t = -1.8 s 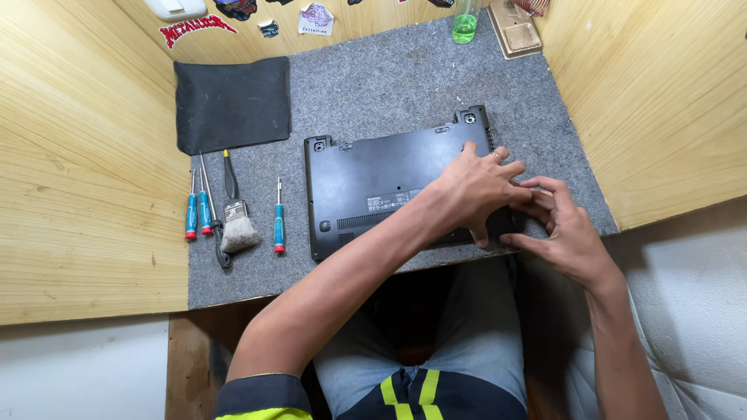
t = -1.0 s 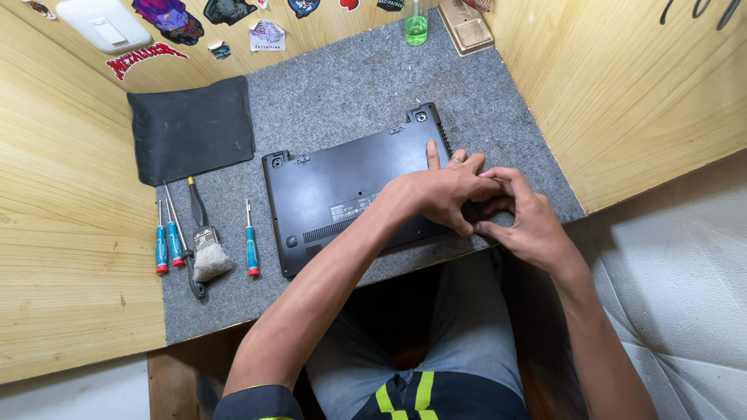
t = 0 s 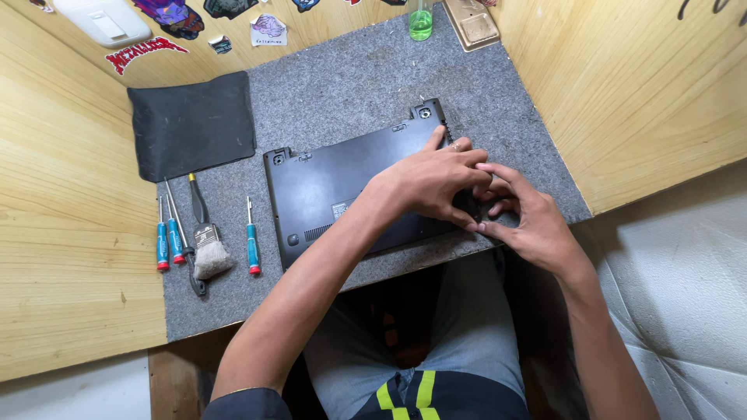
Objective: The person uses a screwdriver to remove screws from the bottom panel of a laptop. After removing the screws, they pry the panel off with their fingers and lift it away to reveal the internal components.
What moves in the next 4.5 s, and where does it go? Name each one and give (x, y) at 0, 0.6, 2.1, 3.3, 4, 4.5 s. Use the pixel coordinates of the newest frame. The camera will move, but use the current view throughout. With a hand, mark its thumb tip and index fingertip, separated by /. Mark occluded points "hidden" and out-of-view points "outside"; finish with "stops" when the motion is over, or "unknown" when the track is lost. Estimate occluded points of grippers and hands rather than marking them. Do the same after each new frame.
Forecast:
black laptop bottom panel: (366, 189) (363, 189) (358, 198) (381, 177) (371, 189) (357, 188)
black laptop body: (366, 191) (363, 191) (358, 200) (381, 179) (372, 191) (358, 191)
left hand: (478, 233)/(470, 195) (496, 208)/(468, 186) (481, 195)/(482, 187) (313, 175)/(328, 159) (366, 231)/(367, 181) (349, 249)/(369, 207)
right hand: (477, 229)/(482, 167) (477, 228)/(484, 159) (485, 221)/(490, 158) (460, 241)/(472, 215) (395, 254)/(384, 239) (431, 230)/(446, 170)

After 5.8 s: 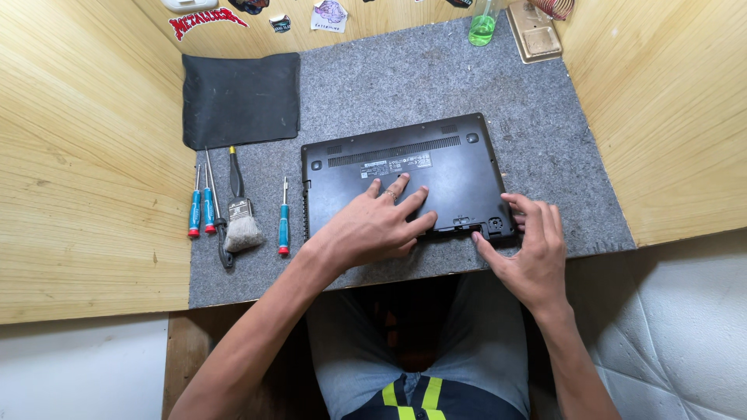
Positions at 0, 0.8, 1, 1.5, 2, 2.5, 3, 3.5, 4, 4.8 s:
black laptop bottom panel: (404, 184) (404, 184) (404, 184) (403, 183) (412, 198) (384, 182) (370, 176) stops
black laptop body: (404, 187) (404, 186) (404, 186) (403, 186) (412, 200) (384, 184) (370, 178) stops
left hand: (410, 239)/(433, 213) (412, 229)/(437, 211) (411, 231)/(433, 216) (446, 241)/(476, 182) (419, 264)/(466, 249) (358, 289)/(401, 250) (360, 276)/(375, 250) (367, 273)/(380, 254) (356, 275)/(370, 252) (364, 276)/(375, 253)
right hand: (475, 235)/(507, 193) (475, 237)/(514, 185) (471, 234)/(511, 184) (476, 238)/(511, 192) (450, 287)/(495, 263) (387, 329)/(398, 284) (388, 311)/(384, 272) (457, 227)/(452, 205) (443, 240)/(441, 193) (448, 236)/(448, 206)

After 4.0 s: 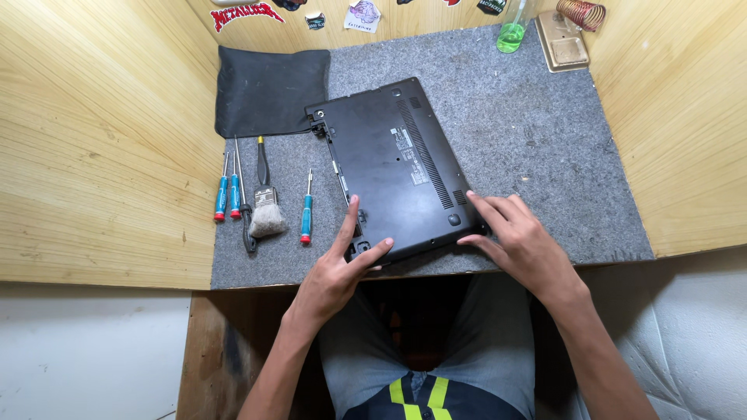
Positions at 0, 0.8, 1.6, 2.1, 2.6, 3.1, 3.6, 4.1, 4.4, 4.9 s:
left hand: (375, 265)/(390, 243) (383, 267)/(395, 245) (410, 262)/(377, 236) (421, 246)/(366, 225) (417, 250)/(367, 226) (412, 252)/(355, 222) (443, 250)/(461, 207) (448, 232)/(467, 206) (447, 237)/(466, 211) (436, 250)/(458, 228)
right hand: (462, 236)/(464, 191) (467, 234)/(469, 204) (447, 241)/(449, 199) (447, 239)/(446, 204) (444, 239)/(441, 207) (451, 234)/(451, 202) (462, 233)/(466, 196) (477, 231)/(480, 200) (475, 232)/(471, 196) (466, 232)/(458, 206)

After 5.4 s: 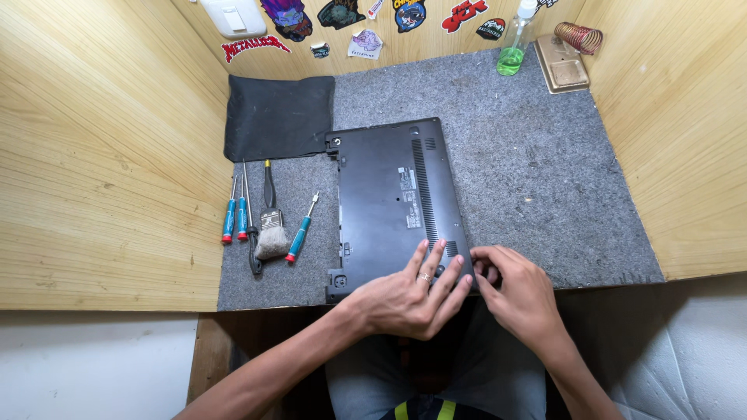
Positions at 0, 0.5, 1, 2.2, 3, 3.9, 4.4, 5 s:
black laptop bottom panel: (393, 204) (405, 222) (408, 220) (405, 205) (401, 216) (403, 215) (404, 190) (453, 185)
black laptop body: (393, 207) (406, 223) (412, 221) (408, 212) (397, 216) (399, 214) (396, 196) (396, 196)
left hand: (450, 303)/(468, 277) (461, 327)/(481, 306) (465, 328)/(483, 307) (471, 309)/(487, 282) (357, 228)/(351, 225) (402, 319)/(376, 231) (402, 292)/(376, 207) (385, 223)/(371, 179)
right hand: (480, 276)/(470, 263) (488, 303)/(483, 283) (481, 273)/(476, 228) (476, 202)/(455, 184) (476, 222)/(452, 210) (471, 247)/(462, 214) (464, 218)/(458, 190) (499, 221)/(494, 196)

